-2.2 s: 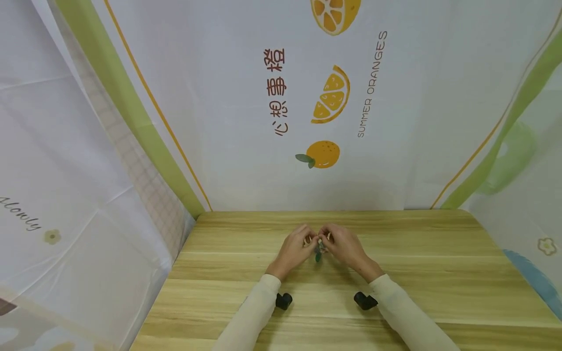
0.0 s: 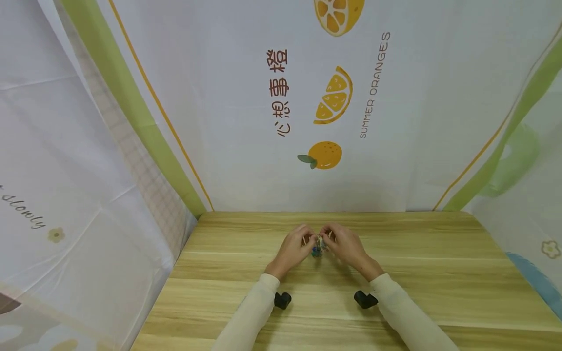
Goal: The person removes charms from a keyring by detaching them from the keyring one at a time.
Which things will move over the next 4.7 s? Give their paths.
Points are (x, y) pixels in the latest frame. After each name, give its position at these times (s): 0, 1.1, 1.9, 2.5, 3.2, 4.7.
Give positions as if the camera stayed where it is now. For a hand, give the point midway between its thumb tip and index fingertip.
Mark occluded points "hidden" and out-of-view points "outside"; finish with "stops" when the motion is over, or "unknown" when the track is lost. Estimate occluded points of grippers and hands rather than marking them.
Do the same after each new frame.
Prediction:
right hand: (317, 236) (317, 237) (314, 237) (316, 236) (317, 237) (326, 229)

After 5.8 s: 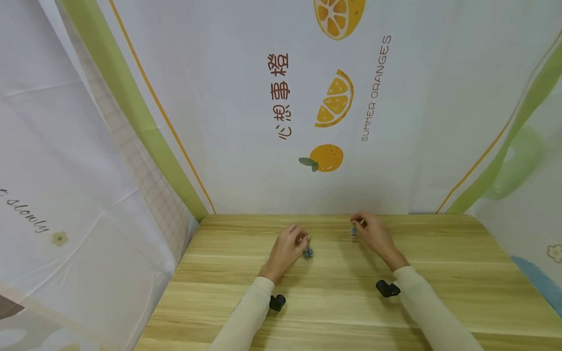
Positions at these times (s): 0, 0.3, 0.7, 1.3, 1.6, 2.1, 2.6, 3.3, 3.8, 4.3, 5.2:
white, pink and pale blue figure charm: (354, 232) (360, 230) (369, 229) (385, 226) (392, 227) (396, 228) (401, 229) stops
right hand: (348, 223) (355, 221) (366, 218) (382, 215) (389, 216) (399, 217) (409, 222) (421, 231) (420, 230) (392, 225) (320, 235)

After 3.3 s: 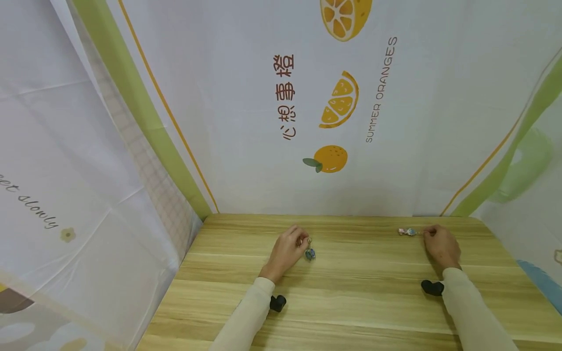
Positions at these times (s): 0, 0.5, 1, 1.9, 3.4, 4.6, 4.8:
keyring with key and blue and green charms: (310, 252) (310, 252) (310, 251) (313, 249) (322, 252) stops
left hand: (304, 240) (304, 239) (306, 238) (311, 237) (316, 240) stops
right hand: (425, 233) (424, 232) (395, 226) (323, 235) (315, 240) (322, 238) (322, 238)

